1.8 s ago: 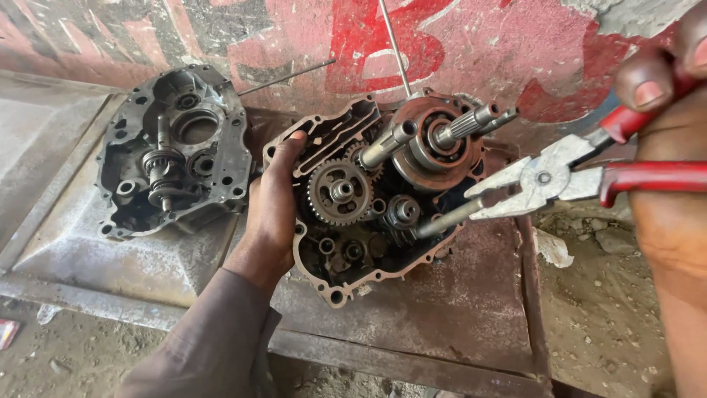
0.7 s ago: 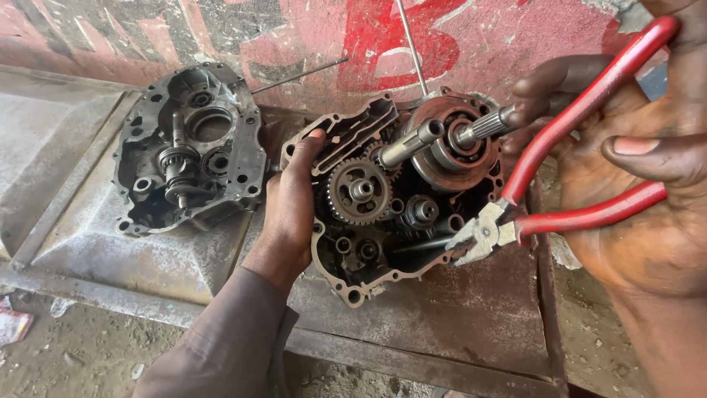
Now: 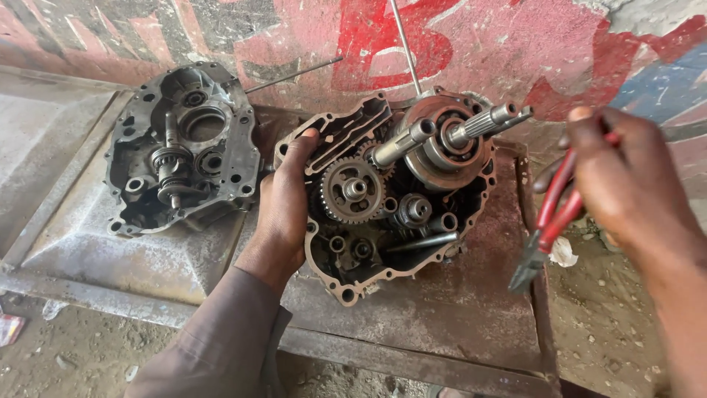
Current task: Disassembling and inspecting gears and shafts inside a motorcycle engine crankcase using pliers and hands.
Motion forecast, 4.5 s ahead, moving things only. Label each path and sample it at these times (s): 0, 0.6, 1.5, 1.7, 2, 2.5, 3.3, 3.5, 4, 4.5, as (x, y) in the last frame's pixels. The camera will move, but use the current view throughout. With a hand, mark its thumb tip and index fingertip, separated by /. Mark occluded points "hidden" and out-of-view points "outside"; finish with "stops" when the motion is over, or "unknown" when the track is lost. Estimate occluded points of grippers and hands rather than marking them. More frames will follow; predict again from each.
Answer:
red-handled pliers: (549, 227) (504, 230) (496, 226) stops
steel shift fork: (386, 207) (386, 207) (386, 207) (390, 209) (384, 217) (361, 230) (357, 248) (363, 255) (344, 268) (342, 268)
right hand: (581, 108)/(558, 151) (499, 182)/(498, 156) (397, 231)/(388, 184) (393, 230)/(391, 183) (389, 235)/(391, 203) (371, 250)/(382, 227) (364, 270)/(379, 222) (375, 272)/(384, 253) (355, 285)/(349, 272) (353, 276)/(339, 256)

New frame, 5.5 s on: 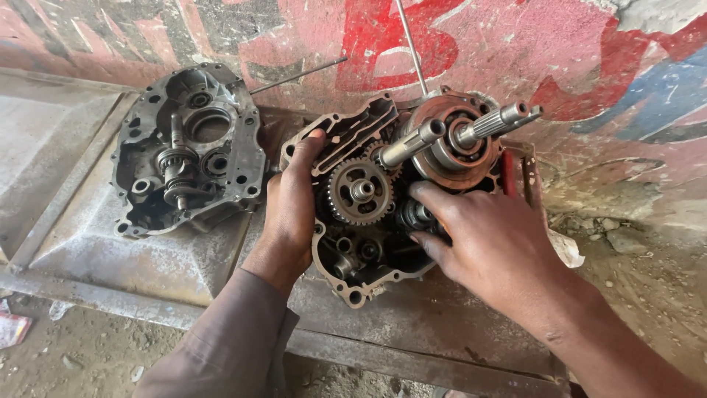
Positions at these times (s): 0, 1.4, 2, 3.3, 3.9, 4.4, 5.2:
right hand: (420, 243)/(419, 199) (395, 245)/(390, 220) (412, 234)/(420, 202) (401, 226)/(427, 217) (397, 222)/(433, 216) (403, 230)/(430, 205) (414, 241)/(424, 202)

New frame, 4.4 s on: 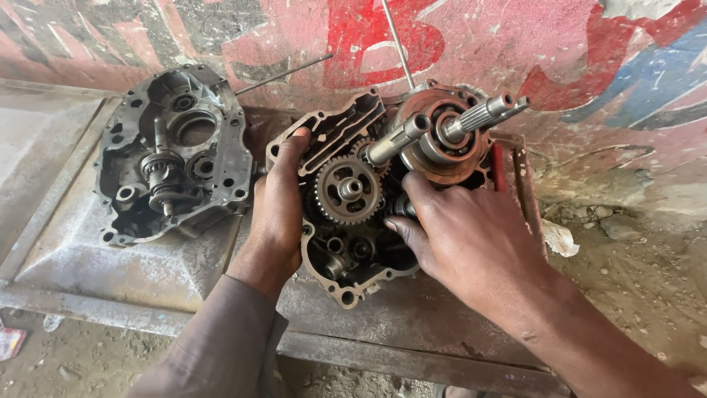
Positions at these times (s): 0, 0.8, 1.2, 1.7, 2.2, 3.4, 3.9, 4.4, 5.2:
red-handled pliers: (499, 172) (499, 172) (499, 172) (499, 172) (499, 172) (499, 172) (499, 172) (499, 172) (511, 236)
grooved gear shift drum: (404, 207) (408, 211) (409, 209) (408, 210) (410, 210) (416, 208) (455, 193) (488, 253) (469, 242)
left hand: (304, 133)/(329, 143) (305, 134)/(322, 136) (304, 135)/(317, 134) (305, 133)/(327, 142) (306, 132)/(331, 144) (304, 131)/(322, 140) (304, 132)/(331, 139) stops
right hand: (395, 226)/(421, 200) (406, 237)/(415, 198) (414, 233)/(420, 200) (437, 226)/(405, 189) (438, 227)/(405, 191) (422, 232)/(409, 182) (458, 202)/(457, 164) (480, 241)/(479, 237) (503, 211)/(496, 219)

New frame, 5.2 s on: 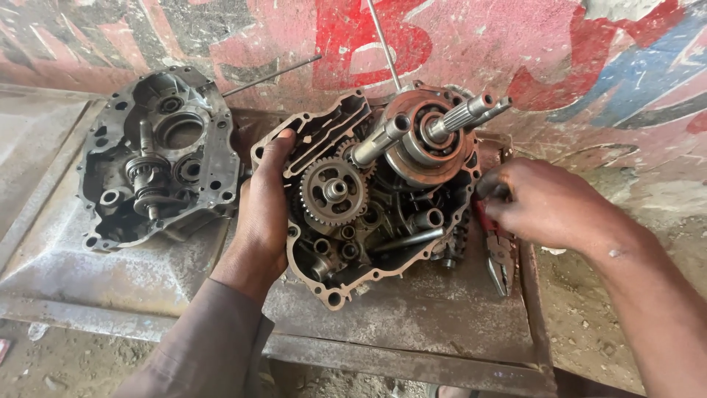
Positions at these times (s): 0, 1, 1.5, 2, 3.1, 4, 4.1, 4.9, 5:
red-handled pliers: (496, 234) (481, 218) stops
left hand: (289, 135)/(316, 140) (288, 136)/(316, 148) (288, 137)/(311, 139) (288, 138)/(304, 138) (294, 120)/(312, 158) (287, 137)/(306, 137) (288, 137)/(309, 140) (287, 136)/(312, 143) (287, 136)/(314, 145)
right hand: (489, 210)/(483, 218) (367, 231)/(369, 214) (356, 235)/(370, 223) (415, 251)/(407, 231) (352, 255)/(378, 253) (391, 247)/(403, 246) (390, 254)/(395, 245) (379, 256)/(389, 241) (381, 258)/(391, 243)

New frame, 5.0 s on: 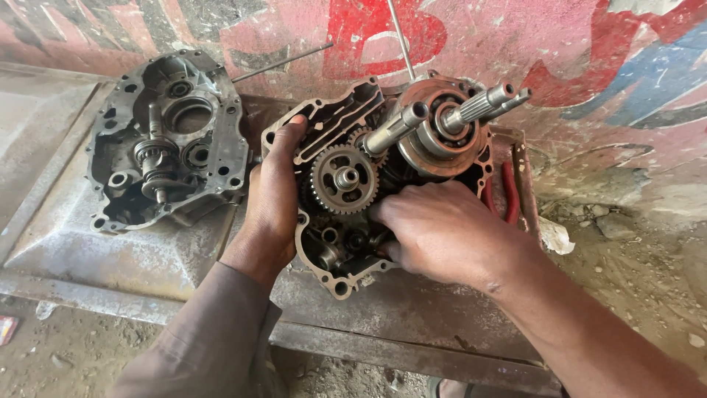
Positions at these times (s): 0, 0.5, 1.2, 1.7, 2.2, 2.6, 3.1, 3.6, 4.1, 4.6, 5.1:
short steel rod: hidden hidden (443, 250) (445, 302) (431, 310) (430, 308) (428, 305) (425, 300) stops
steel shift fork: (331, 255) (331, 255) (331, 255) (331, 255) (331, 255) (331, 255) (349, 244) (446, 310) (462, 271) (465, 298) (465, 298)
steel shift fork: hidden hidden (439, 243) (435, 297) (405, 286) stops
left hand: (301, 122)/(327, 133) (311, 105)/(320, 139) (302, 123)/(326, 129) stops
right hand: (389, 250)/(400, 235) (396, 251)/(403, 237) (457, 280)/(418, 212) (463, 321)/(425, 287) (447, 300)/(431, 287) (330, 284)/(327, 238) (356, 253)/(351, 243) (465, 303)/(446, 310) (477, 265)/(453, 264) (374, 218)/(379, 197) (378, 156)/(381, 155)

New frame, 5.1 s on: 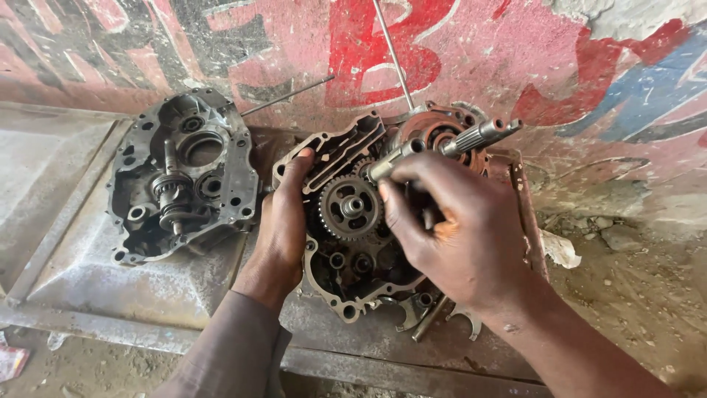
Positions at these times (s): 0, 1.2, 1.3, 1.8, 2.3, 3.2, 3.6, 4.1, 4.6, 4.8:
left hand: (309, 154)/(328, 160) (322, 155)/(343, 172) (321, 156)/(344, 171) (320, 155)/(350, 162) (317, 159)/(335, 154) (316, 156)/(329, 157) (317, 155)/(331, 161) (317, 154)/(331, 159) (315, 157)/(326, 155) (317, 155)/(329, 161)
right hand: (381, 188)/(384, 187) (344, 212)/(347, 194) (344, 212)/(346, 195) (342, 210)/(355, 203) (342, 206)/(356, 203) (375, 156)/(392, 145) (379, 152)/(397, 149) (383, 144)/(400, 148) (393, 140)/(405, 145) (393, 141)/(408, 152)

